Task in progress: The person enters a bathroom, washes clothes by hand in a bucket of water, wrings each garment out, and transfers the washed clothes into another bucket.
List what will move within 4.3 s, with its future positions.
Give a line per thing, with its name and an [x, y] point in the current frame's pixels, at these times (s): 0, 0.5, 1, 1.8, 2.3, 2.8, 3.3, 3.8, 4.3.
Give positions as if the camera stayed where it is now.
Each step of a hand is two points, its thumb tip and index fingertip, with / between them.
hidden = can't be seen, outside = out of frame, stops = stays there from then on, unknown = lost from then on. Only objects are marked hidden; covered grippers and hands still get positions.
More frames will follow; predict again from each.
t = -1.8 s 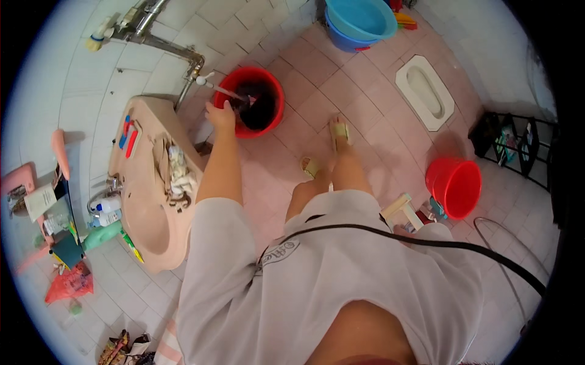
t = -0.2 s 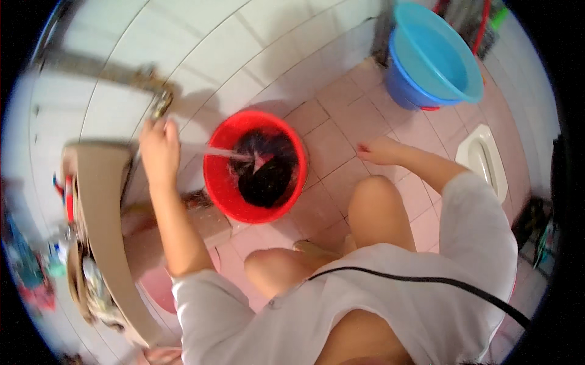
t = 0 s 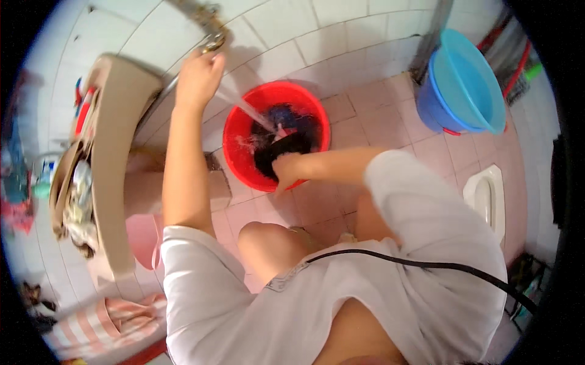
red plastic bucket: [276, 136] [279, 145] [279, 165] [283, 169] [283, 169] [283, 169] [286, 185] [295, 197] [293, 200]
red plastic bucket with wire handle: [463, 337] [463, 337] [463, 337] [463, 337] [463, 337] [463, 337] [463, 337] [463, 337] [435, 359]
black garment: [279, 152] [279, 152] [279, 152] [291, 182] [298, 174] [300, 187] [304, 204] stops
dark blue garment: [287, 119] [287, 119] [287, 119] [287, 119] [266, 155] [272, 176] stops
white tap handle: [206, 56] [205, 71] stops
left hand: [220, 55]/[216, 58] [229, 92]/[206, 81] [294, 207]/[281, 199] [286, 196]/[262, 166] [298, 180]/[292, 152] [298, 178]/[290, 171] [287, 207]/[278, 186] [303, 227]/[301, 214] [296, 229]/[301, 216]
right hand: [281, 195]/[286, 174] [294, 189]/[291, 187] [321, 188]/[314, 187] [293, 185]/[281, 151] [304, 156]/[304, 138] [306, 172]/[309, 168] [296, 188]/[296, 185] [445, 305]/[440, 302] [432, 351]/[431, 351]

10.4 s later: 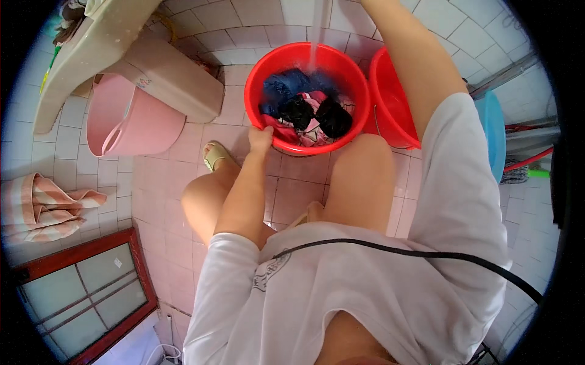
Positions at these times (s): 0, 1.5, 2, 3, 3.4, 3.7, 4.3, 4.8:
red plastic bucket: [306, 99] [295, 121] [295, 117] [299, 124] [302, 136] [302, 144] [298, 144] [304, 138]
red plastic bucket with wire handle: [393, 100] [363, 32] [337, 27] [338, 31] [338, 31] [338, 31] [308, 25] [290, 44]
left hand: [269, 127]/[267, 123] [283, 175]/[279, 171] [242, 138]/[223, 135] [247, 157]/[242, 158] [260, 190]/[255, 188] [268, 202]/[264, 201] [237, 140]/[234, 153] [242, 133]/[238, 145]
right hand: outside [340, 61]/[333, 56] [334, 71]/[314, 61] [297, 73]/[287, 65] [284, 88]/[274, 84] [273, 92]/[266, 86] [285, 69]/[287, 66] outside

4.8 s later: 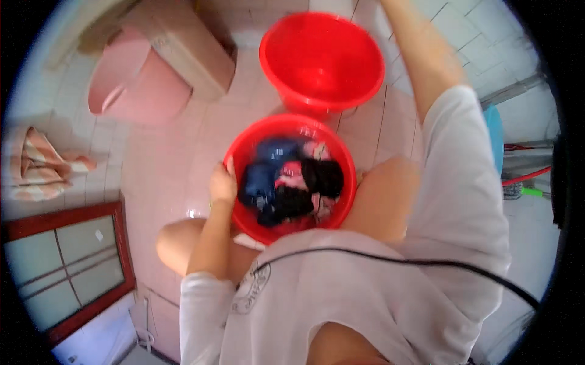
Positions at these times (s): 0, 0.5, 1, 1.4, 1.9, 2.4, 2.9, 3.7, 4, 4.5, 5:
red plastic bucket: [290, 179] [276, 187] [281, 186] stops
pink striped garment with black trim: [321, 204] [321, 204] [321, 204] [321, 204] [321, 204] [321, 204] [311, 188] [294, 161] [290, 157] [279, 175] [279, 174]
black garment: [323, 177] [323, 177] [296, 190] [296, 149] [294, 176] [276, 167] [284, 169] hidden hidden [293, 156] [293, 156]
dark blue garment: [261, 181] [261, 181] [256, 171] [275, 163] [258, 168] stops
red garment with white trim: [281, 228] [281, 228] [281, 228] [281, 228] [281, 228] [281, 228] [281, 228] [281, 228] [281, 228] [281, 228] [277, 192]
left hand: [230, 158]/[224, 166] [218, 170]/[212, 179] [289, 220]/[283, 177] [280, 197]/[276, 179] [265, 165]/[262, 161] [260, 159]/[258, 160] [270, 197]/[275, 164] [297, 189]/[290, 154] [278, 176]/[257, 153] [280, 190]/[279, 163] [262, 163]/[258, 163]
right hand: outside outside [306, 213]/[290, 176] [289, 178]/[292, 163] [283, 164]/[285, 157] [290, 140]/[300, 130] [302, 181]/[285, 169] [291, 131]/[294, 134] [301, 140]/[315, 118] [289, 175]/[291, 160] [280, 172]/[285, 160]

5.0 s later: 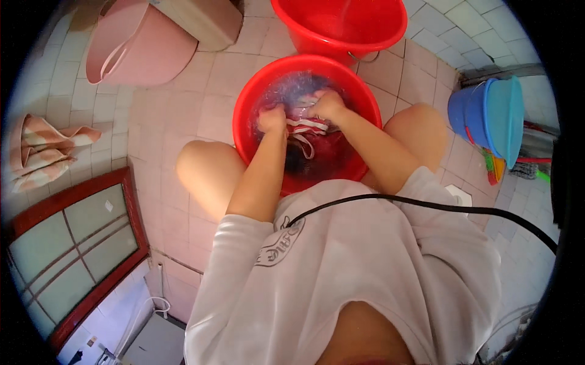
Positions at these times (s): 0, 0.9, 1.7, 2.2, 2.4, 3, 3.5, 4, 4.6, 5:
pink striped garment with black trim: [307, 116] [308, 112] [312, 111] [316, 110] [299, 103] [321, 102] [317, 142] [312, 127] [307, 120] [300, 104]
red garment with white trim: [306, 130] [330, 151] stops
left hand: [288, 102]/[282, 103] [308, 141]/[298, 99] [300, 130]/[298, 126] [298, 99]/[301, 91] [264, 80]/[264, 77] [279, 91]/[275, 88] [117, 2]/outside [286, 94]/[284, 83] [310, 135]/[306, 123] [287, 99]/[284, 95]
right hand: [308, 113]/[313, 101] [306, 116]/[317, 89] [324, 103]/[325, 103] [309, 60]/[316, 55] [331, 80]/[329, 67] [341, 72]/[338, 45] outside [322, 94]/[316, 78] [300, 124]/[297, 122] [308, 97]/[309, 95]

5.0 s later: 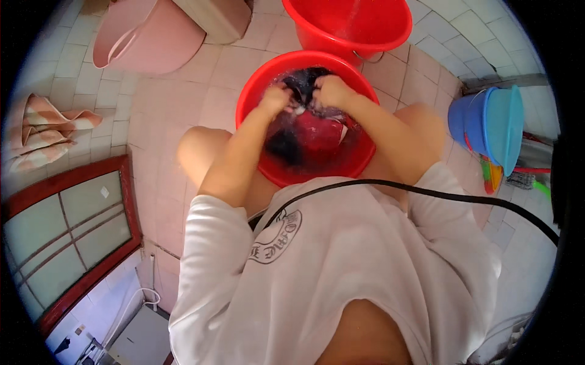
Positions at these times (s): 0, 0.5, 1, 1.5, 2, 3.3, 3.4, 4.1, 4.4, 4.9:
pink striped garment with black trim: [303, 100] [291, 83] [288, 63] [306, 87] [323, 95] [298, 110] [293, 108] [302, 82] [299, 95] [298, 88]
left hand: [291, 95]/[288, 92] [281, 44]/[269, 35] [229, 57]/[228, 58] [284, 67]/[326, 75] [308, 74]/[326, 71] [294, 119]/[309, 120] [310, 132]/[297, 116] [265, 104]/[285, 96] [290, 92]/[286, 83] [326, 151]/[334, 149]
right hand: [311, 95]/[313, 93] [313, 89]/[311, 44] [324, 61]/[329, 44] [307, 100]/[313, 75] [342, 77]/[308, 73] [291, 74]/[286, 77] [282, 79]/[281, 81] [299, 67]/[296, 71] [300, 74]/[293, 74] [288, 117]/[290, 119]

